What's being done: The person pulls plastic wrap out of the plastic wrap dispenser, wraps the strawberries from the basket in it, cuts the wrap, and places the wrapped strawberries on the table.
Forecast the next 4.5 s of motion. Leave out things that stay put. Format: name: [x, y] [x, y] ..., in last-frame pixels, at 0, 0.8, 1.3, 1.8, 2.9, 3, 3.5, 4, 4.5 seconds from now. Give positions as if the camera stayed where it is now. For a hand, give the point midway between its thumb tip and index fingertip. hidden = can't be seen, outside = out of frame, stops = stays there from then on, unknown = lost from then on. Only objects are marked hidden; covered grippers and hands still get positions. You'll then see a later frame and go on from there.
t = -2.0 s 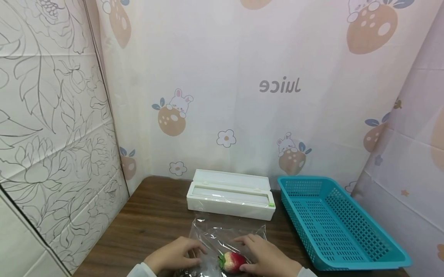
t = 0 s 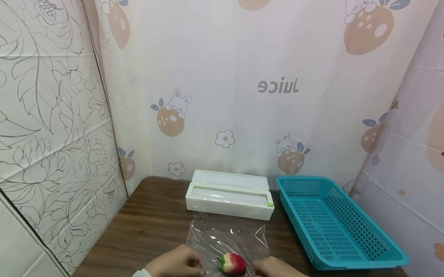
clear plastic wrap sheet: [228, 247] [228, 247] [227, 246] [227, 244] [228, 241] [228, 241] [228, 239] stops
left hand: [210, 276] [209, 276] [210, 271] [210, 265] [225, 253] [230, 256] [237, 260] stops
right hand: outside outside [258, 276] [256, 267] [254, 263] [253, 262] [254, 262] [251, 256] [241, 268]

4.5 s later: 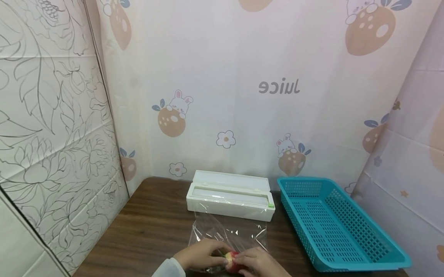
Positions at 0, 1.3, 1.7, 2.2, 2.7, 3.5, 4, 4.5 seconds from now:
red strawberry: [233, 262] [233, 255] [233, 255] [233, 252] [233, 250] [232, 246] [231, 245] [231, 240]
clear plastic wrap sheet: [229, 238] [229, 236] [229, 234] [229, 232] [230, 230] [229, 229] stops
left hand: [238, 261] [233, 254] [235, 256] [239, 253] [238, 249] [235, 247] stops
right hand: [242, 269] [239, 253] [240, 252] [242, 249] [241, 253] [239, 250] [239, 248] [239, 243]

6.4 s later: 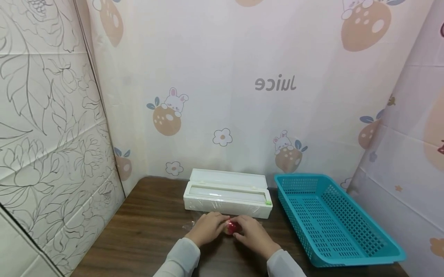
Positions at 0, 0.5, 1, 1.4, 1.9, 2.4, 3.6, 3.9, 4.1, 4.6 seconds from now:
left hand: [235, 222] [234, 220] [233, 221] [225, 217] [199, 193] [194, 189] [196, 193] stops
right hand: [239, 229] [239, 227] [239, 225] [239, 225] [240, 225] [240, 226] [256, 210] [266, 204] [269, 203] [270, 204]

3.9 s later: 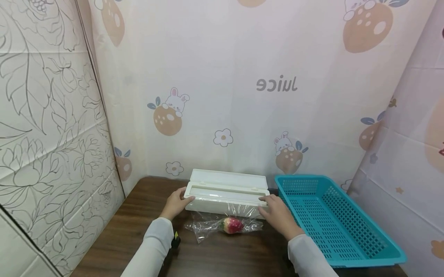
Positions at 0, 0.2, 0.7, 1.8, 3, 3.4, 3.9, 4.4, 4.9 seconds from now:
green slide cutter of the wrap dispenser: hidden [268, 203] [268, 203] [267, 203] [265, 202] [262, 203] [260, 202] [255, 202] [254, 201]

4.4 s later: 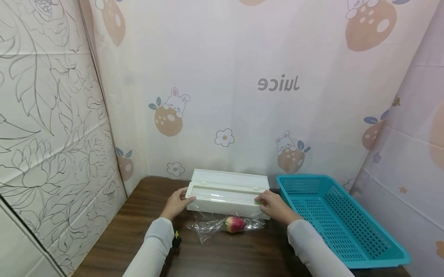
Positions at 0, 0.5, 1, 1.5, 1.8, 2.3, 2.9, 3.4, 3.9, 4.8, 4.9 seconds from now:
green slide cutter of the wrap dispenser: [257, 202] [256, 201] [255, 201] [253, 201] [249, 201] [246, 201] [243, 200] [239, 200] [237, 200] [233, 199] [233, 199]
right hand: [264, 205] [260, 205] [259, 205] [257, 205] [255, 204] [251, 204] [248, 204] [246, 203] [244, 203] [239, 200] [238, 200]

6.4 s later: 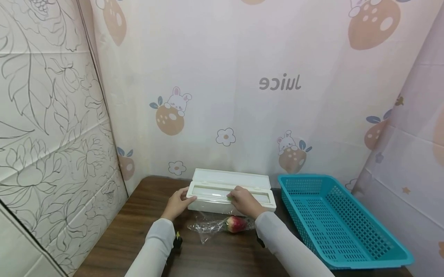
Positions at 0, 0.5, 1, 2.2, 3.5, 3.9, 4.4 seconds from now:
green slide cutter of the wrap dispenser: [230, 198] [226, 198] [224, 198] [213, 197] [207, 197] stops
right hand: [236, 201] [232, 201] [230, 199] [218, 198] [211, 199] stops

